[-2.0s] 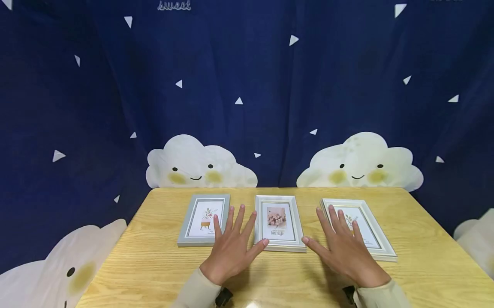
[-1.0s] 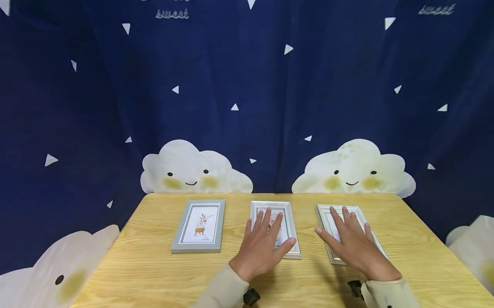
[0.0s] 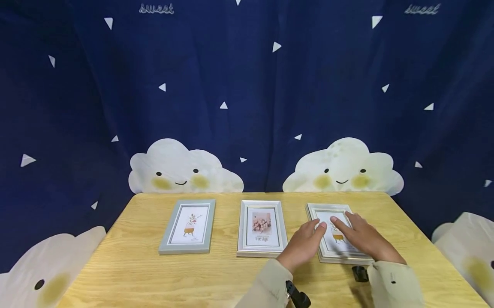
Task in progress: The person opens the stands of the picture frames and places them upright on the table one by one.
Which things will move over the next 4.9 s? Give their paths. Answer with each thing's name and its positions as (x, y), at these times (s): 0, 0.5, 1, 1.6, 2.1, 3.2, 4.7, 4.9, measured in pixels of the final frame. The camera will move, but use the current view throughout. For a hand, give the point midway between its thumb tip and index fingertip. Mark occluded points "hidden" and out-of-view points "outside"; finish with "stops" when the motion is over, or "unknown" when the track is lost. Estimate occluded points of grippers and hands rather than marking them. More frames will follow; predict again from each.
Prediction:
white picture frame with potted plant print: (338, 232) (338, 232) (338, 232) (338, 232) (339, 232) (340, 228) (340, 220) (341, 219)
left hand: (325, 220) (316, 217) (311, 221) (308, 222) (308, 221) (314, 221) (322, 231) (322, 230)
right hand: (342, 216) (347, 218) (354, 221) (349, 223) (353, 221) (367, 227) (368, 217) (369, 215)

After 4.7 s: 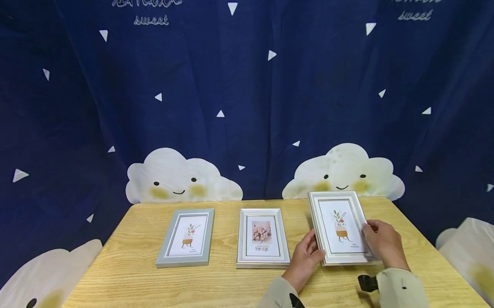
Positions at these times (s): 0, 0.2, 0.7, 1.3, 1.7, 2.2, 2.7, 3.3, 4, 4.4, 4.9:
white picture frame with potted plant print: (341, 228) (342, 227) (345, 225) stops
left hand: (323, 239) (324, 238) (326, 238) (328, 238) (328, 239) (323, 238) (322, 238) (321, 235) (320, 230) (320, 228) (321, 224)
right hand: (370, 223) (371, 222) (374, 217) (377, 215) stops

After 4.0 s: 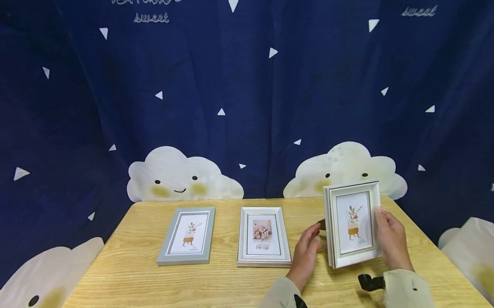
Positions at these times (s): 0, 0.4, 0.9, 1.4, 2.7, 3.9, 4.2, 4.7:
left hand: (321, 229) (322, 227) (322, 223) (321, 221) (319, 218) (319, 218) (319, 217) (315, 211)

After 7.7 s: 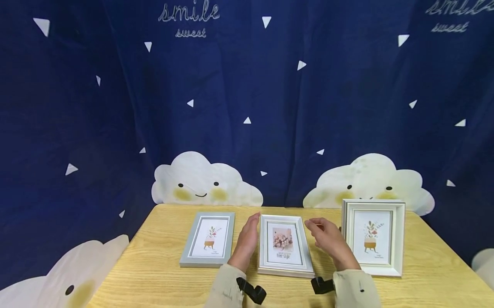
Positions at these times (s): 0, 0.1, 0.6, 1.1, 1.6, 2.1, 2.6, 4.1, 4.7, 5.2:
right hand: (309, 221) (308, 222) (307, 227) (307, 230) (306, 232) (306, 232) (305, 233) (307, 234) (304, 229) (308, 231)

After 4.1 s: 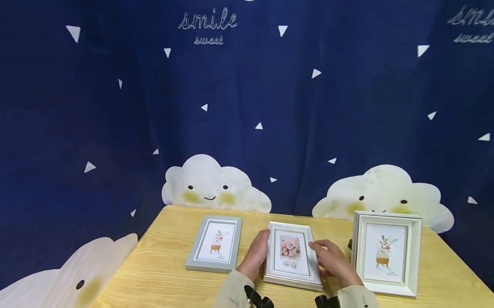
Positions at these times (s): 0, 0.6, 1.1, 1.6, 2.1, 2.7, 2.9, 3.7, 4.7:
white picture frame with pink flower photo: (291, 254) (294, 249) (293, 249) (293, 250) (293, 246) (292, 241) (291, 240) (293, 238) (296, 233)
right hand: (316, 244) (313, 238) (317, 240) (320, 241) (320, 238) (318, 232) (318, 231) (320, 232) (320, 217)

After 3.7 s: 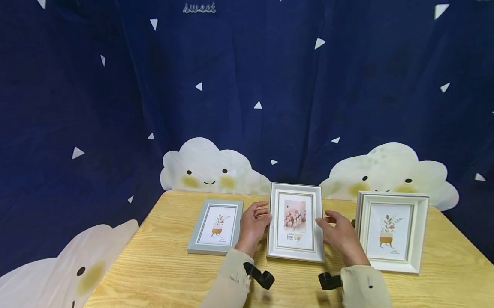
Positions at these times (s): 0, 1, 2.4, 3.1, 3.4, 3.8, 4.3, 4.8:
left hand: (272, 209) (279, 209) (280, 240) (283, 246) (281, 245) (278, 241) (272, 232) (263, 222)
right hand: (323, 215) (323, 200) (314, 193) stops

